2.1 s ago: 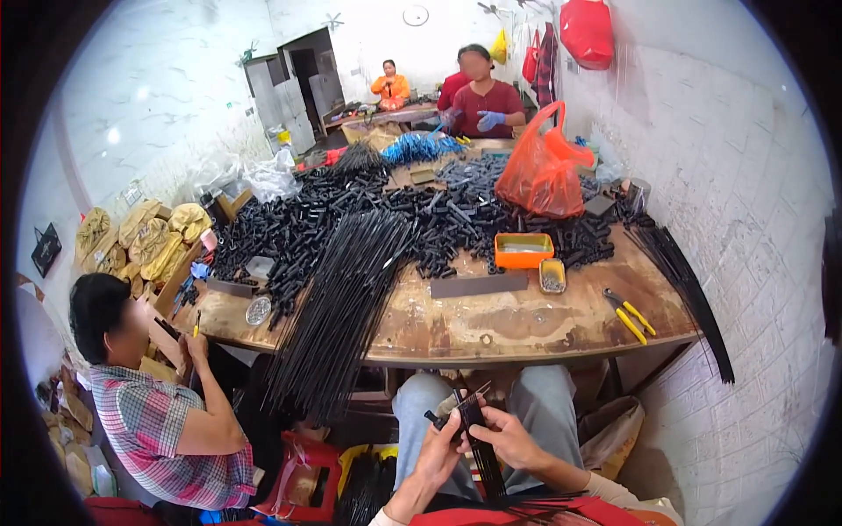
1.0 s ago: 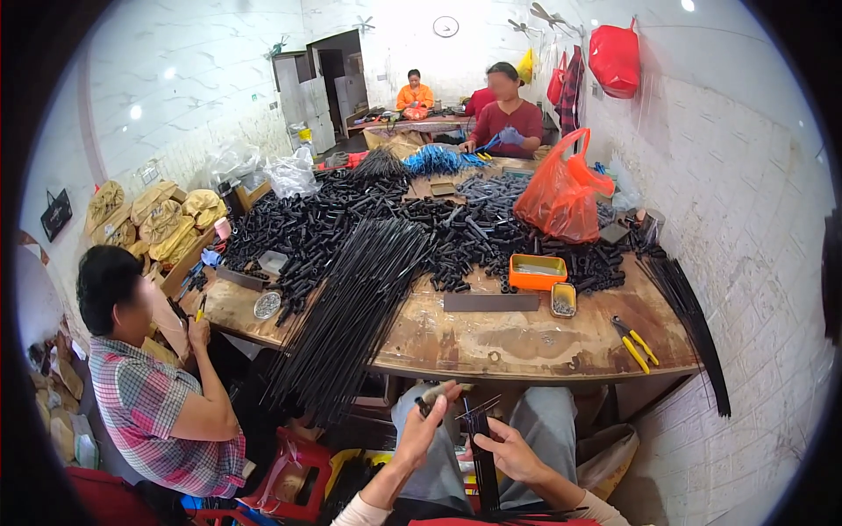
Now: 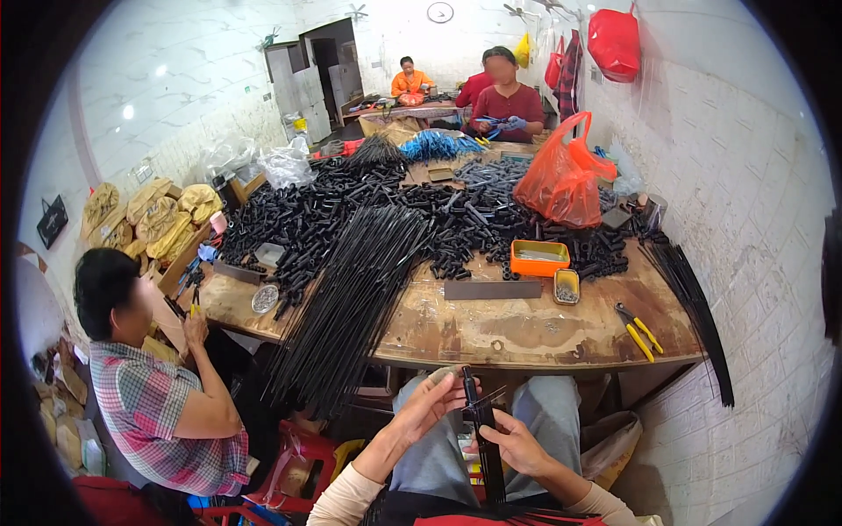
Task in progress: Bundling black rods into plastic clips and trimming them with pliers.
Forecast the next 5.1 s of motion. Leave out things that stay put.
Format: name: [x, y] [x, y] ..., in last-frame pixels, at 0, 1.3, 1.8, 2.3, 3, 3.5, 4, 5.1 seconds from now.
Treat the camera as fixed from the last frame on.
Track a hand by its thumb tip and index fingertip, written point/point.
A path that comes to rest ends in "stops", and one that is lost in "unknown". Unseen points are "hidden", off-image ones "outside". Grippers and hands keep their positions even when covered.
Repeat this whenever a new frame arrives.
bundle of black rods: [489, 455] [490, 474] [489, 474] stops
black plastic tubular clip: [470, 388] [464, 391] [465, 388] [463, 385] [464, 389] [465, 391] [461, 391] [454, 394]
left hand: [454, 378]/[470, 370] [464, 399]/[470, 381] [465, 396]/[466, 383] [463, 395]/[467, 382] [462, 397]/[462, 385] [463, 400]/[468, 387] [459, 414]/[451, 386] [457, 422]/[438, 382]

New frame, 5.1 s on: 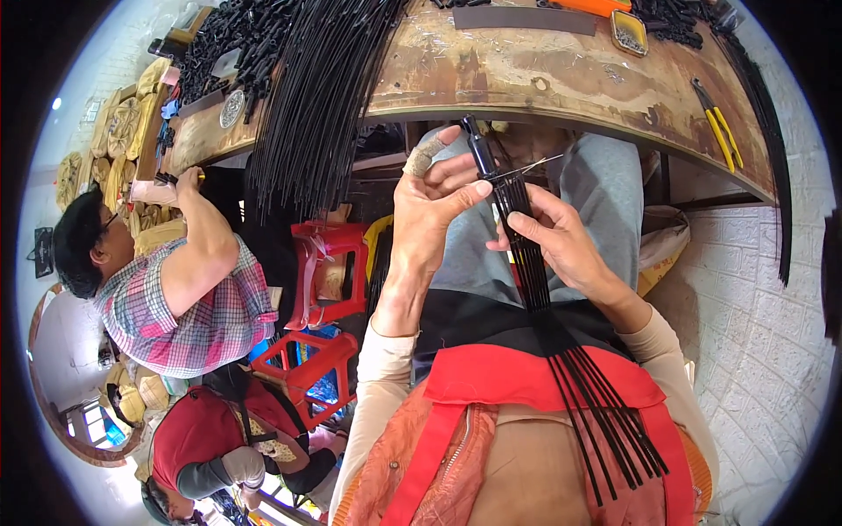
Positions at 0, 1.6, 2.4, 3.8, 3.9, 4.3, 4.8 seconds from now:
bundle of black rods: [528, 260] [479, 207] [446, 197] [460, 197] stops
black plastic tubular clip: [479, 149] [448, 130] [414, 131] [456, 113] [456, 112] [447, 122] [449, 130]
left hand: [487, 190]/[455, 134] [460, 180]/[452, 153] [431, 176]/[433, 140] [488, 171]/[486, 154] [489, 171]/[488, 157] [492, 170]/[479, 153] [491, 175]/[486, 163]
right hand: [513, 217]/[495, 197] [493, 198]/[485, 179] [465, 183]/[457, 183] [492, 179]/[495, 165] [487, 184]/[491, 172] stops

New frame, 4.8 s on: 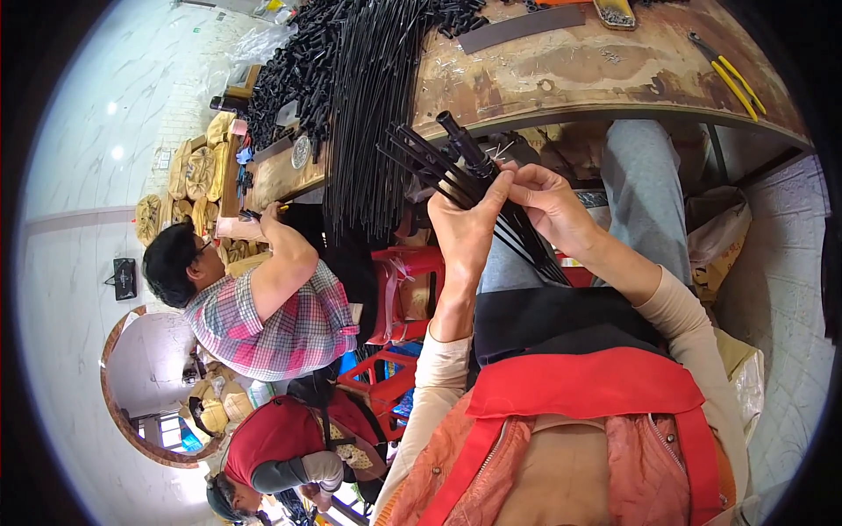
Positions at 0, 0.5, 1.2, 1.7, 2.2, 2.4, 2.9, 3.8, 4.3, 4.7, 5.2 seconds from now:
bundle of black rods: [484, 200] [486, 198] [484, 200] [514, 192] [536, 153] [533, 163] [519, 179] [521, 177] [523, 178] [519, 181] [525, 188]
black plastic tubular clip: [466, 145] [474, 143] [469, 147] [504, 144] [545, 127] [536, 132] [518, 147] [524, 144] [525, 142] [521, 144] [539, 158]
yellow-handled pliers: [728, 74] [728, 74] [728, 74] [728, 74] [733, 67] [738, 76] [615, 200] [621, 196] [606, 178] [599, 175] [627, 189]
left hand: [507, 176]/[502, 166] [509, 171]/[505, 165] [505, 180]/[513, 176] [541, 176]/[550, 181] [570, 168]/[575, 165] [565, 169]/[572, 156] [555, 184]/[567, 159] [559, 187]/[572, 162] [559, 185]/[571, 156] [554, 188]/[565, 151] [567, 219]/[569, 165]
right hand: [514, 186]/[514, 178] [520, 185]/[517, 181] [515, 188]/[491, 188] [544, 206]/[528, 191] [726, 74]/[734, 61] [736, 72]/[716, 69] [633, 205]/[591, 161] [642, 201]/[605, 162] [625, 193]/[584, 148] [624, 187]/[576, 143] [642, 212]/[606, 167]

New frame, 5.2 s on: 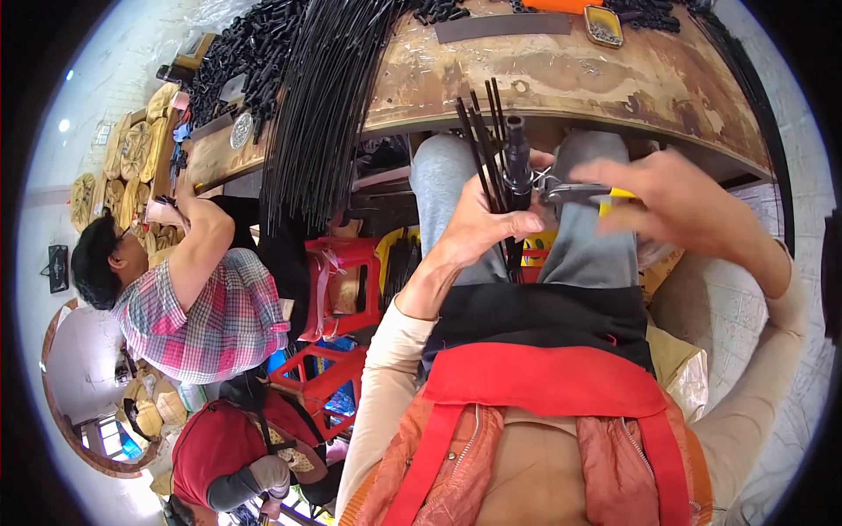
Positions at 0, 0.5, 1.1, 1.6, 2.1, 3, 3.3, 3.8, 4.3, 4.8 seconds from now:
bundle of black rods: [499, 181] [492, 169] [495, 171] [509, 175] [504, 176] [497, 182] [486, 186] [499, 181] [492, 166] [478, 175]
black plastic tubular clip: [517, 154] [506, 123] [515, 131] [529, 136] [517, 138] [510, 152] [501, 152] [515, 154] [506, 139] [482, 142]
yellow-handled pliers: [599, 195] [575, 182] [557, 219] [610, 217] [602, 195] [601, 210] [574, 232] [595, 224] [578, 207] [562, 209]
left hand: [541, 217]/[544, 164] [527, 170]/[537, 148] [534, 183]/[545, 168] [548, 188]/[563, 163] [547, 187]/[553, 158] [539, 201]/[552, 180] [528, 201]/[538, 188] [537, 208]/[538, 205] [529, 185]/[530, 191] [513, 178]/[520, 171]
right hand: [613, 218]/[584, 172] [590, 188]/[587, 162] [575, 216]/[557, 211] [618, 258]/[610, 215] [614, 231]/[608, 189] [604, 250]/[606, 226] [566, 250]/[567, 272] [587, 227]/[587, 264] [572, 220]/[582, 248] [557, 233]/[548, 228]

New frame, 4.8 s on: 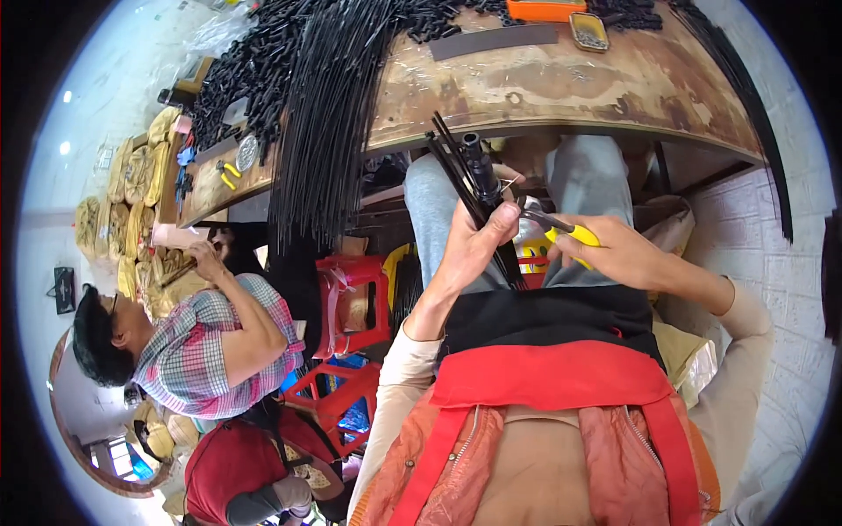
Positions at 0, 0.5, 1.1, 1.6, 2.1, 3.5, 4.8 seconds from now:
bundle of black rods: [479, 200] [477, 207] [483, 212] [492, 221] [486, 241] [465, 265] [500, 307]
black plastic tubular clip: [480, 167] [477, 174] [492, 180] [506, 187] [501, 206] [478, 238] [524, 289]
yellow-handled pliers: [563, 227] [575, 208] [590, 213] [599, 240] [597, 264] [559, 296] [598, 339]
left hand: [513, 201]/[519, 191] [513, 208]/[510, 219] [523, 223]/[518, 224] [537, 233]/[530, 206] [536, 260]/[546, 219] [510, 294]/[517, 266] [551, 345]/[549, 303]
right hand: [559, 249]/[551, 243] [589, 204]/[553, 162] [603, 233]/[576, 195] [610, 278]/[593, 235] [607, 300]/[595, 262] [549, 318]/[549, 325] [592, 342]/[589, 366]

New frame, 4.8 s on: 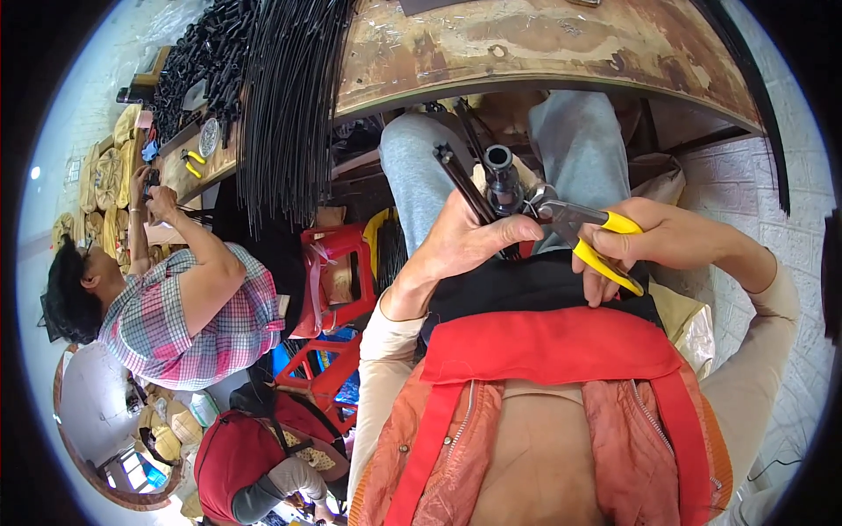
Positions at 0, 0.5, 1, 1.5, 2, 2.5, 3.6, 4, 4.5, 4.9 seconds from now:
bundle of black rods: [479, 200] [467, 181] [450, 127] [452, 117] [454, 130] [453, 122] [451, 118] [468, 131] [456, 161] [460, 152]
black plastic tubular clip: [503, 178] [489, 153] [453, 96] [457, 91] [462, 98] [464, 93] [460, 90] [479, 99] [469, 121] [470, 114]
yellow-handled pliers: [595, 234] [582, 213] [592, 20] [553, 29] [568, 10] [558, 3] outside [578, 61] [566, 101] [569, 103]
left hand: [543, 237]/[534, 195] [526, 203]/[525, 160] [471, 120]/[499, 115] [474, 110]/[500, 111] [477, 120]/[502, 118] [478, 113]/[503, 112] [470, 110]/[493, 108] [465, 116]/[515, 108] [437, 145]/[513, 132] [441, 132]/[506, 106]
right hand: [589, 234]/[590, 271] [574, 221]/[587, 244] [591, 30]/[594, 22] [574, 30]/[569, 21] [578, 24]/[582, 18] [566, 23]/[565, 14] [576, 7]/[574, 9] [545, 103]/[546, 91] [525, 150]/[520, 139] [528, 137]/[527, 133]

